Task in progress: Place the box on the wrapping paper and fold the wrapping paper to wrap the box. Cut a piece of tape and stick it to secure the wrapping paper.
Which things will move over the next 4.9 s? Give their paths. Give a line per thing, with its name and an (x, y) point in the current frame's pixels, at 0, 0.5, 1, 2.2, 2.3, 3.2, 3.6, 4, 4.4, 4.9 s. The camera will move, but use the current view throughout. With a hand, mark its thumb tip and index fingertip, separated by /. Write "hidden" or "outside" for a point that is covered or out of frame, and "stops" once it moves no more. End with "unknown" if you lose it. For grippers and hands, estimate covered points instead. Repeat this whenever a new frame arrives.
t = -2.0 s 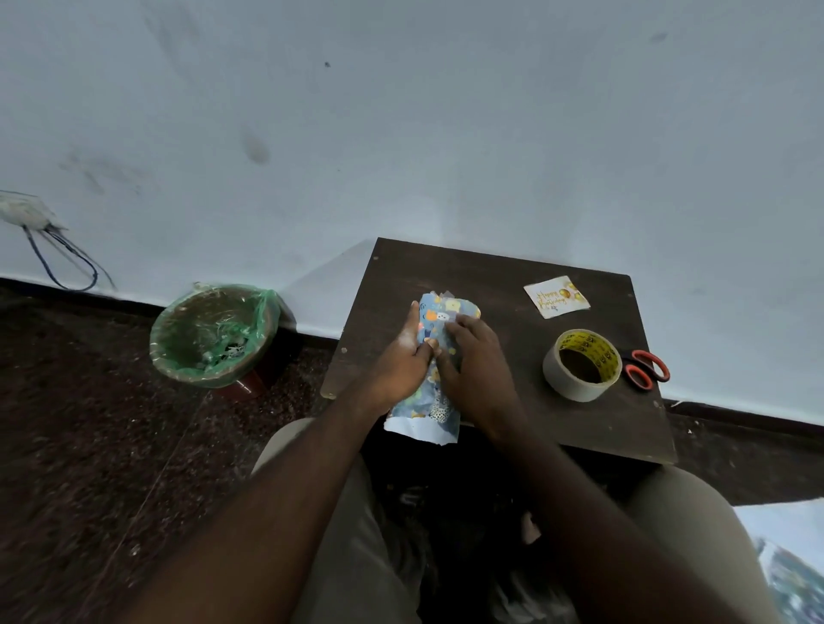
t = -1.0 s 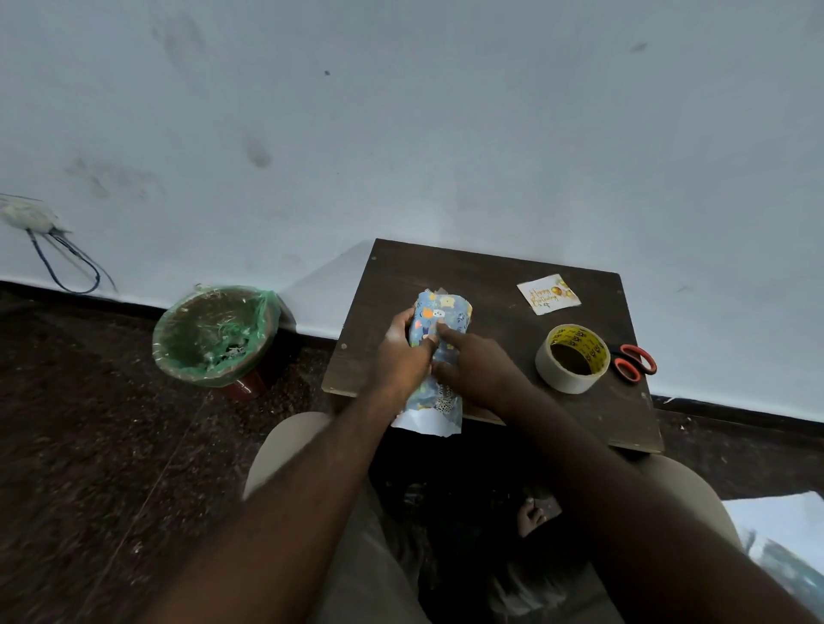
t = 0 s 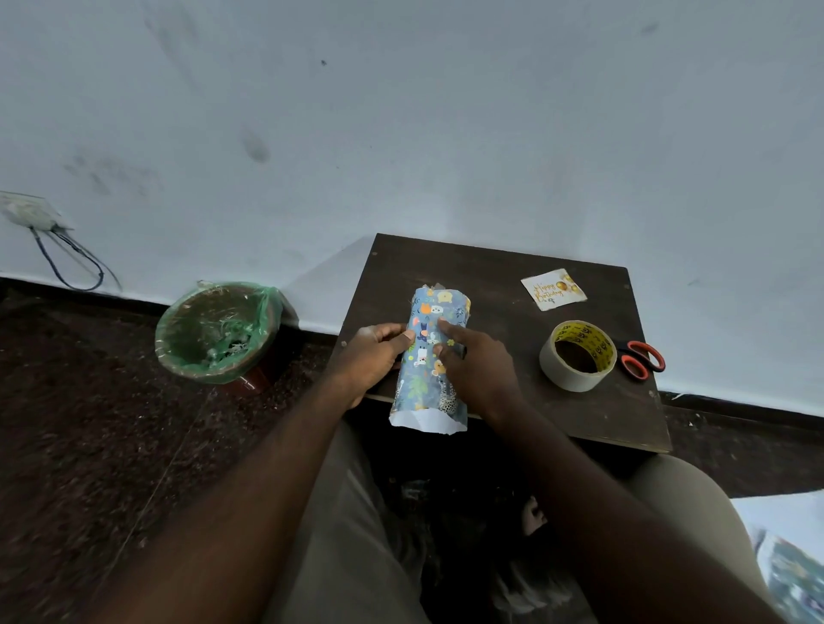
blue patterned wrapping paper: (431, 359) (424, 354) (473, 357) (482, 366) (483, 366) (479, 344) (483, 355) (499, 383) stops
small white box: hidden hidden hidden (462, 346) (462, 346) (453, 325) (450, 337) stops
roll of clear tape: (577, 355) (577, 355) (577, 355) (577, 355) (577, 355) (577, 355) (567, 351) (572, 357) (553, 382) (530, 395)
left hand: (411, 335)/(419, 333) (417, 323)/(415, 344) (455, 338)/(440, 328) (440, 333)/(428, 314) (442, 335)/(428, 314) (431, 314)/(401, 292) (405, 276)/(395, 274) (537, 365)/(536, 340) (566, 392)/(530, 340) (540, 356)/(518, 320)
right hand: (441, 340)/(442, 318) (427, 337)/(429, 320) (448, 336)/(468, 321) (455, 352)/(467, 340) (454, 352)/(465, 338) (442, 335)/(463, 320) (572, 348)/(573, 318) (582, 383)/(573, 353) (576, 415)/(575, 388) (549, 426)/(565, 344)

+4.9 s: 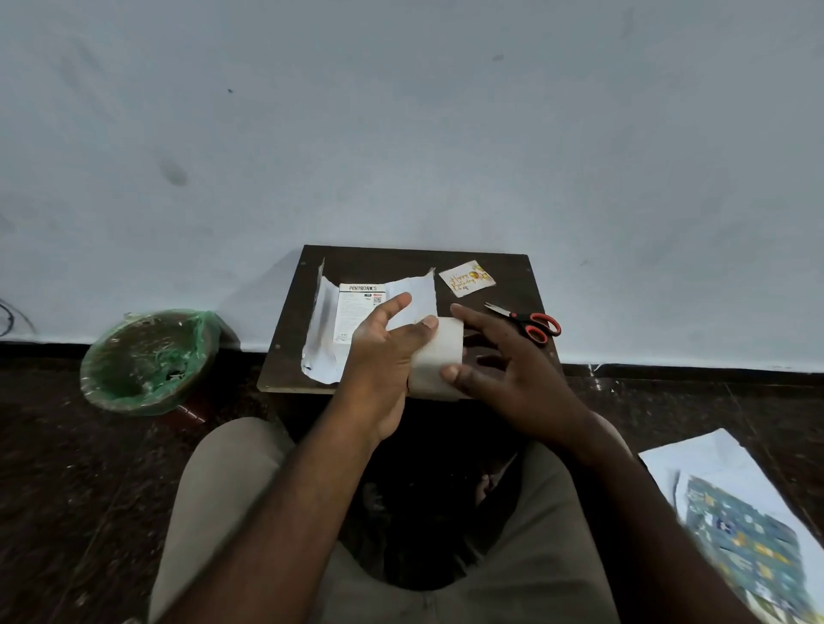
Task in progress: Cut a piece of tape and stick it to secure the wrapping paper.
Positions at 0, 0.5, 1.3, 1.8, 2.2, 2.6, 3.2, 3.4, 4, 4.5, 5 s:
roll of clear tape: (436, 358) (440, 345) (449, 366) (455, 408) (466, 423) (480, 437) (481, 443) (480, 444) (465, 421) (459, 423) (468, 425)
left hand: (433, 319)/(416, 294) (434, 339)/(408, 286) (459, 365)/(440, 305) (477, 372)/(464, 348) (482, 388)/(470, 353) (497, 412)/(489, 320) (505, 438)/(519, 380) (504, 435)/(518, 379) (463, 368)/(479, 337) (459, 372)/(469, 333) (462, 376)/(471, 329)
right hand: (437, 369)/(450, 306) (452, 344)/(463, 298) (461, 344)/(470, 327) (466, 351)/(472, 331) (475, 351)/(482, 324) (492, 352)/(500, 323) (495, 369)/(496, 333) (490, 363)/(492, 334) (466, 359)/(459, 352) (463, 352)/(453, 338) (465, 351)/(458, 347)

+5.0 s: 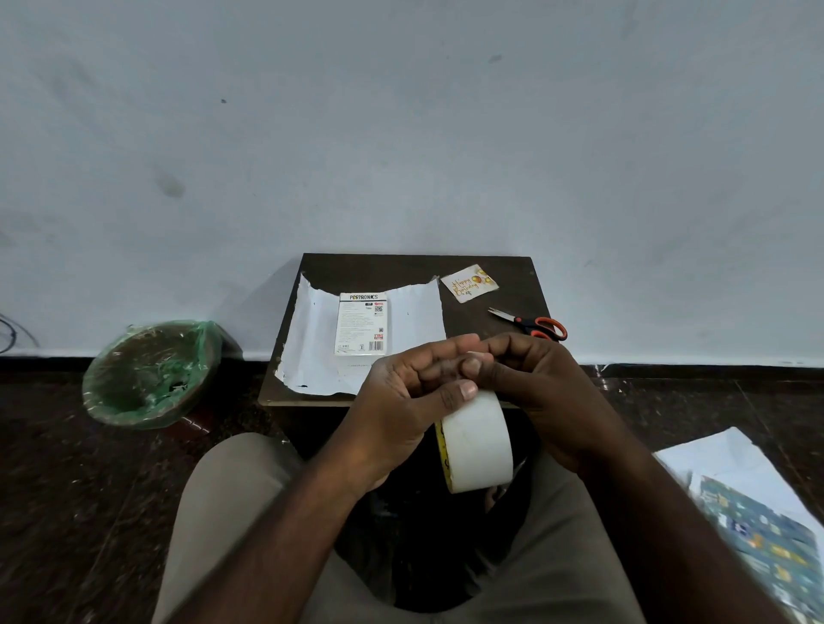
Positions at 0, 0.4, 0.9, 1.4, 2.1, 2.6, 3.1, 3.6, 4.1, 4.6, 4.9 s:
roll of clear tape: (475, 441) (479, 442) (470, 441) (468, 443) (466, 430) (463, 427) (459, 426) (455, 420) (442, 429) (444, 467) (441, 482)
red and black scissors: (533, 324) (533, 324) (533, 324) (533, 324) (533, 324) (533, 324) (525, 320) (520, 326) (535, 341) (537, 405) (537, 415)
left hand: (468, 391)/(476, 343) (466, 392)/(460, 314) (474, 391)/(482, 339) (473, 387)/(480, 350) (461, 381)/(470, 346) (465, 370)/(464, 339) (469, 381)/(466, 341) (460, 379)/(464, 338) (450, 378)/(461, 339) (463, 402)/(485, 360) (470, 417)/(497, 373)
right hand: (470, 366)/(463, 362) (470, 364)/(463, 366) (471, 366)/(463, 366) (468, 373)/(460, 362) (463, 400)/(456, 362) (495, 343)/(498, 335) (537, 333)/(541, 324) (531, 337)/(526, 328) (545, 370)/(533, 342) (557, 408)/(524, 397) (549, 425)/(527, 411)

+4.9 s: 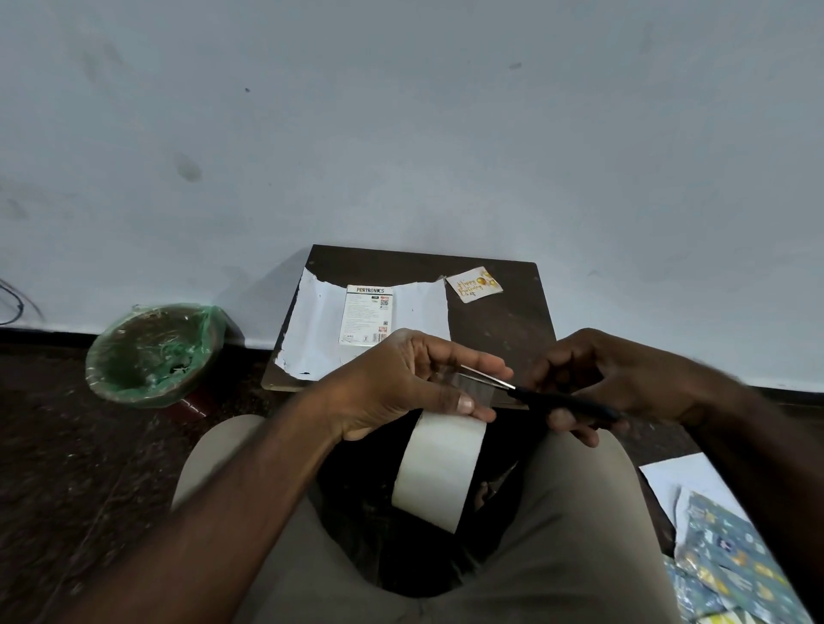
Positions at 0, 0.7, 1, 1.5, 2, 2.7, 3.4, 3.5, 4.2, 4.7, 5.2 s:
roll of clear tape: (439, 467) (428, 474) (430, 476) (427, 476) (422, 473) (449, 441) (463, 398) (460, 391) (483, 366) (527, 301) (518, 302)
red and black scissors: (538, 399) (523, 409) (526, 410) (523, 412) (517, 404) (538, 362) (534, 352) stops
left hand: (471, 407)/(499, 367) (463, 417)/(495, 383) (467, 418)/(500, 385) (466, 420)/(498, 384) (459, 420)/(493, 377) (464, 392)/(473, 341) (460, 345)/(437, 308) (457, 338)/(428, 305) (482, 352)/(483, 345) (455, 342)/(455, 337) (449, 323)/(451, 323)
right hand: (546, 419)/(526, 404) (543, 434)/(522, 416) (543, 437)/(529, 422) (540, 440)/(523, 420) (534, 431)/(519, 408) (537, 371)/(551, 371) (457, 351)/(452, 334) (453, 374)/(451, 326) (504, 362)/(487, 303) (526, 309)/(523, 282) (505, 298)/(510, 290)

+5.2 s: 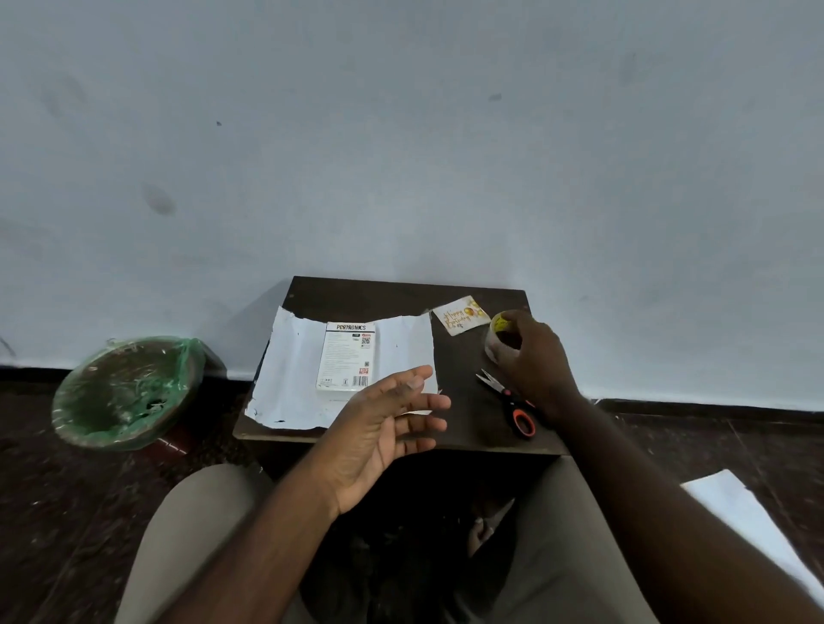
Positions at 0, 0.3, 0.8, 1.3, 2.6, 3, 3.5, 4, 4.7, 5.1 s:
blue patterned wrapping paper: (345, 368) (345, 368) (345, 368) (345, 368) (356, 369) (354, 371) (359, 370) stops
piece of clear tape: (422, 386) (432, 386) (434, 403) (442, 371) (398, 320) (406, 325) (411, 328) (424, 329) (429, 326) (423, 313)
left hand: (428, 376)/(433, 370) (412, 362)/(455, 373) (388, 367)/(455, 392) (368, 359)/(437, 399) (343, 332)/(335, 342) (352, 359)/(329, 350) (365, 357)/(335, 327) (374, 362)/(337, 345) (376, 362)/(339, 336) (381, 368)/(342, 338)
right hand: (492, 335)/(497, 325) (430, 380)/(419, 387) (435, 399)/(428, 401) (443, 366)/(434, 366) (391, 326)/(367, 348) (398, 333)/(371, 355) (402, 334)/(371, 353) (413, 332)/(376, 355) (412, 331)/(378, 353) (412, 320)/(375, 347)

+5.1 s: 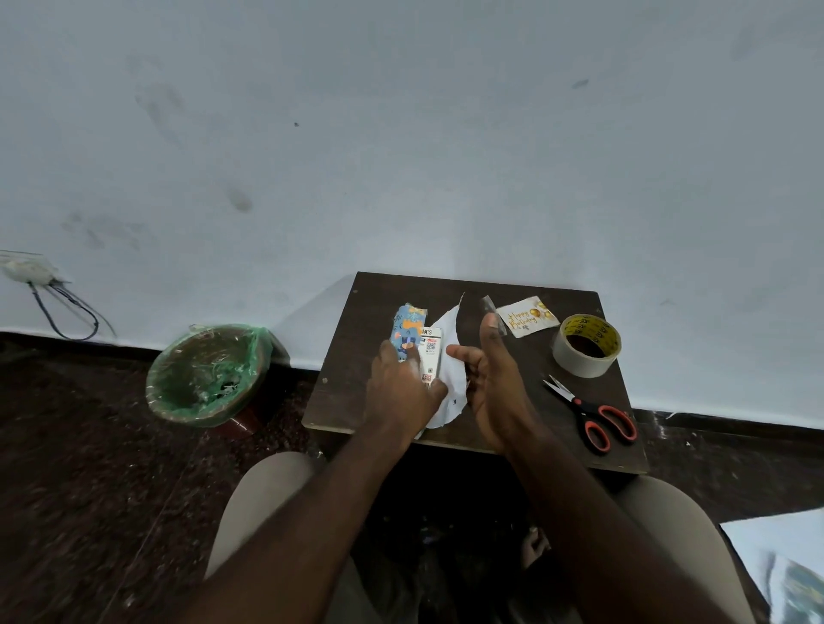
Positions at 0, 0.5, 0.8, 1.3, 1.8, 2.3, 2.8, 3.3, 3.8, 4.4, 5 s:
blue patterned wrapping paper: (430, 368) (420, 369) (411, 371) (400, 374) (405, 375) stops
piece of clear tape: (493, 315) (458, 303) (419, 306) (399, 331) (448, 308) (448, 271) hidden hidden hidden hidden hidden
left hand: (445, 368)/(405, 336) (421, 353)/(403, 351) (407, 366)/(410, 361) (417, 340)/(411, 361) (418, 355)/(404, 364) (413, 357)/(402, 355) (412, 358)/(401, 354) (408, 358)/(388, 349) stops
right hand: (481, 321)/(442, 347) (454, 309)/(426, 348) (413, 302)/(392, 340) (386, 322)/(391, 337) (444, 309)/(423, 328) (439, 276)/(436, 294) (418, 339)/(413, 338) (423, 354)/(401, 343) (421, 354)/(405, 350) (431, 352)/(400, 343) (439, 342)/(404, 350)

